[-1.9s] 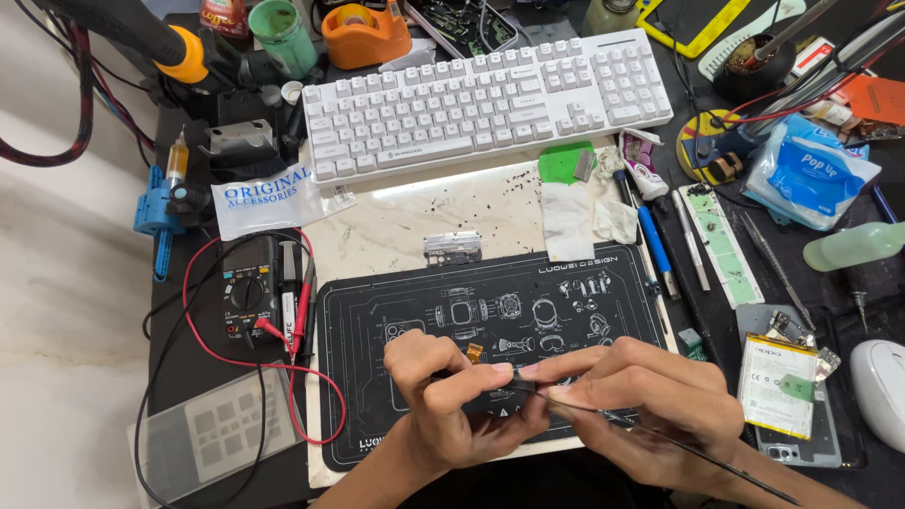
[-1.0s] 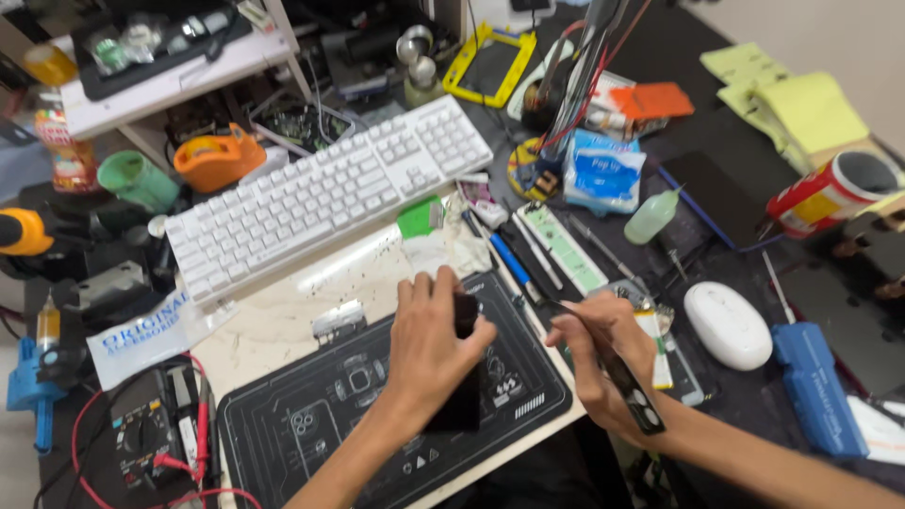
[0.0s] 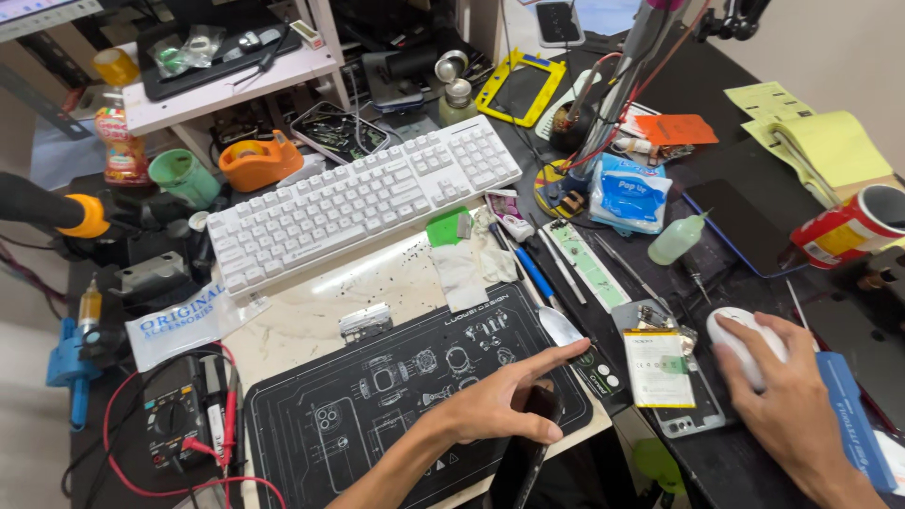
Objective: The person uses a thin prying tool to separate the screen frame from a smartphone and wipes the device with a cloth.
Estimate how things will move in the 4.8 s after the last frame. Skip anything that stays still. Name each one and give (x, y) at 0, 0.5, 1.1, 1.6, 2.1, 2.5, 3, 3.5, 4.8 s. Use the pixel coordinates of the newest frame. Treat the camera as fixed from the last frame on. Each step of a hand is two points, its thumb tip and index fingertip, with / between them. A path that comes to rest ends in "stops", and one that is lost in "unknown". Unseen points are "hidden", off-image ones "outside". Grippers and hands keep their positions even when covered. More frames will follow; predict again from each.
white computer mouse: (745, 346) (749, 343) (761, 344) (756, 360) (758, 357) (754, 358) (750, 354) (748, 357) (744, 365)
left hand: (555, 436)/(584, 347) (547, 436)/(574, 353) (547, 441)/(573, 353) (546, 441)/(573, 355) (545, 440)/(571, 355) (546, 440)/(572, 352) (548, 440)/(572, 353) (545, 439)/(569, 356) (538, 463)/(565, 343)
right hand: (720, 355)/(724, 319) (726, 351)/(735, 319) (731, 358)/(744, 321) (732, 376)/(743, 337) (733, 373)/(745, 341) (730, 371)/(741, 340) (728, 370)/(744, 336) (725, 375)/(743, 338) (588, 349)/(570, 303)

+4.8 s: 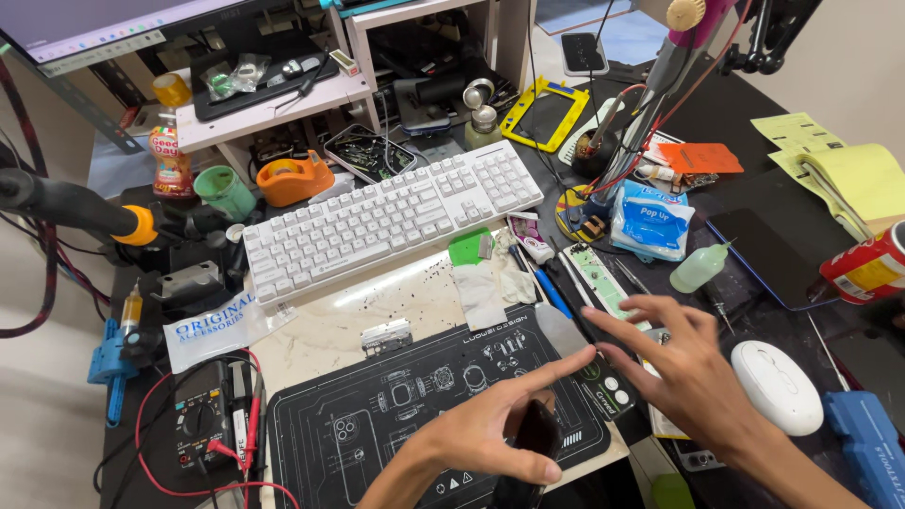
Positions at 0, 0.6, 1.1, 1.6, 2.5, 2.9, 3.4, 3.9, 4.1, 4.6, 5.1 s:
black smartphone screen: (529, 447) (451, 442) (421, 387) (423, 381) (407, 385) stops
thin metal prying tool with black handle: (588, 363) (514, 358) (545, 325) (535, 353) (513, 378) (505, 377) (504, 380) (504, 381) (501, 377) (515, 373) (505, 377)
left hand: (555, 472)/(585, 353) (472, 468)/(513, 342) (432, 349)/(424, 329) (426, 354)/(423, 329) (422, 354)/(427, 341) (423, 346)/(422, 343) stops
right hand: (607, 360)/(590, 313) (502, 327)/(484, 309) (481, 356)/(477, 340) (476, 353)/(471, 334) (459, 367)/(456, 350) (445, 361)/(444, 344) (441, 362)/(448, 353) (449, 369)/(452, 364) (448, 369)/(449, 362) (452, 356)/(450, 344) (442, 360)/(443, 348)

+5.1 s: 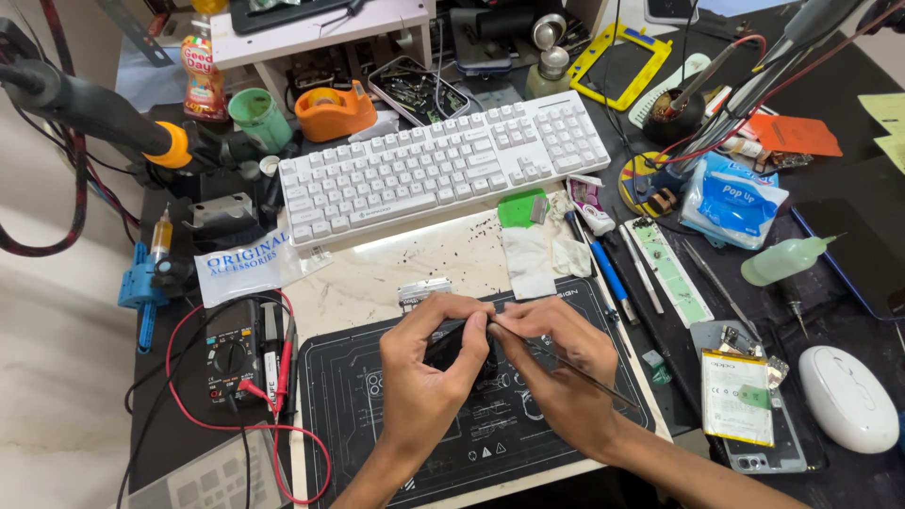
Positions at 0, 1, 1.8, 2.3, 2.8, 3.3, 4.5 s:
black smartphone screen: (460, 353) (460, 366) (473, 399) (483, 432) (485, 429) (495, 429) (483, 366)
thin metal prying tool with black handle: (568, 365) (580, 366) (605, 373) (605, 347) (604, 342) (577, 313) (566, 306)
left hand: (479, 318)/(484, 314) (469, 326)/(483, 337) (469, 328)/(488, 353) (476, 327)/(495, 354) (479, 328)/(494, 349) (468, 322)/(492, 331) (423, 288)/(451, 285)
right hand: (496, 338)/(500, 325) (499, 369)/(499, 354) (512, 381)/(514, 376) (517, 382)/(526, 383) (514, 376)/(534, 384) (527, 335)/(519, 348) (504, 342)/(511, 340)

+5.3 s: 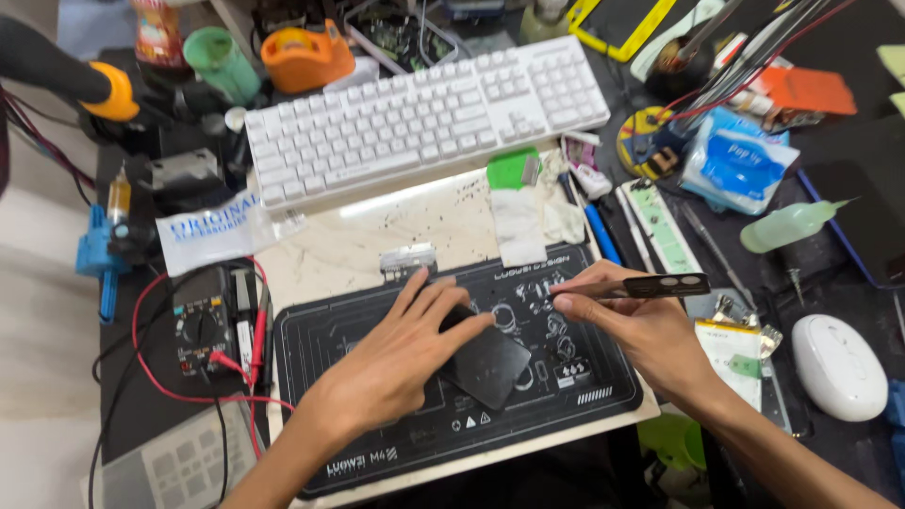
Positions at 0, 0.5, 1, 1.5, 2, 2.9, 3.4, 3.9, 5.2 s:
black smartphone screen: (478, 356) (474, 335) (468, 343) stops
thin metal prying tool with black handle: (633, 288) (602, 319) (588, 339) (587, 339) (584, 346) (550, 327) (535, 320) (555, 335) (576, 350)
left hand: (411, 370)/(490, 313) (506, 386)/(475, 276) (523, 411)/(458, 295) (521, 403)/(457, 297) (518, 396)/(456, 291) (518, 392)/(456, 291) (517, 393)/(453, 293) (518, 393)/(443, 293) (514, 397)/(443, 316)
right hand: (565, 307)/(557, 298) (553, 342)/(549, 330) (538, 353)/(541, 347) (537, 352)/(536, 351) (536, 352)/(540, 345) (508, 334)/(515, 331) (493, 326)/(500, 323) (510, 339)/(515, 338) (529, 356)/(534, 352)

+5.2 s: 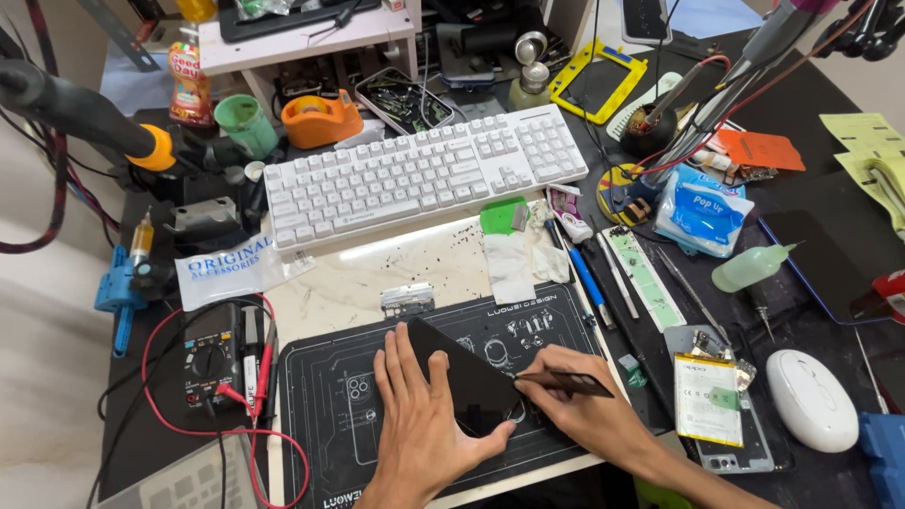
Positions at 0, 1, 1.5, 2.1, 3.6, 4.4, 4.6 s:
thin metal prying tool with black handle: (564, 382) (526, 348) (527, 344) (526, 345) (547, 366) (540, 361) (552, 363)
right hand: (521, 389)/(525, 385) (486, 362)/(499, 358) (490, 361)/(500, 360) (484, 359)/(496, 358) (504, 375)/(516, 376) (499, 371)/(507, 371) (509, 376)/(518, 377)

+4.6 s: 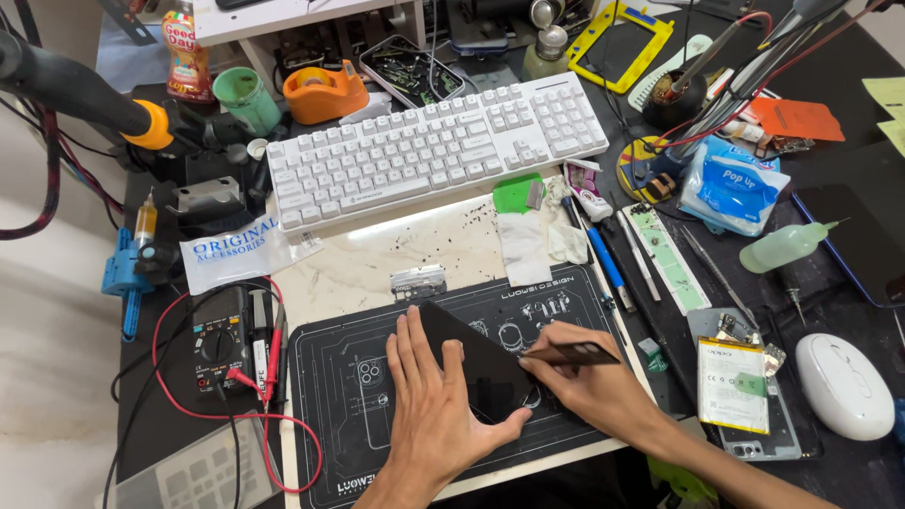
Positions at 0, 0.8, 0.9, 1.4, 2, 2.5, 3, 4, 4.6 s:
thin metal prying tool with black handle: (568, 355) (551, 346) (530, 333) (562, 352) (516, 331) (544, 340) (500, 320) (483, 315) (572, 358)
right hand: (523, 367)/(533, 368) (512, 359)/(521, 359) (491, 346)/(502, 343) (518, 366)/(530, 366) (479, 342)/(492, 340) (504, 355)/(517, 353) (466, 334)/(478, 329) (450, 327)/(462, 324) (527, 373)/(540, 373)

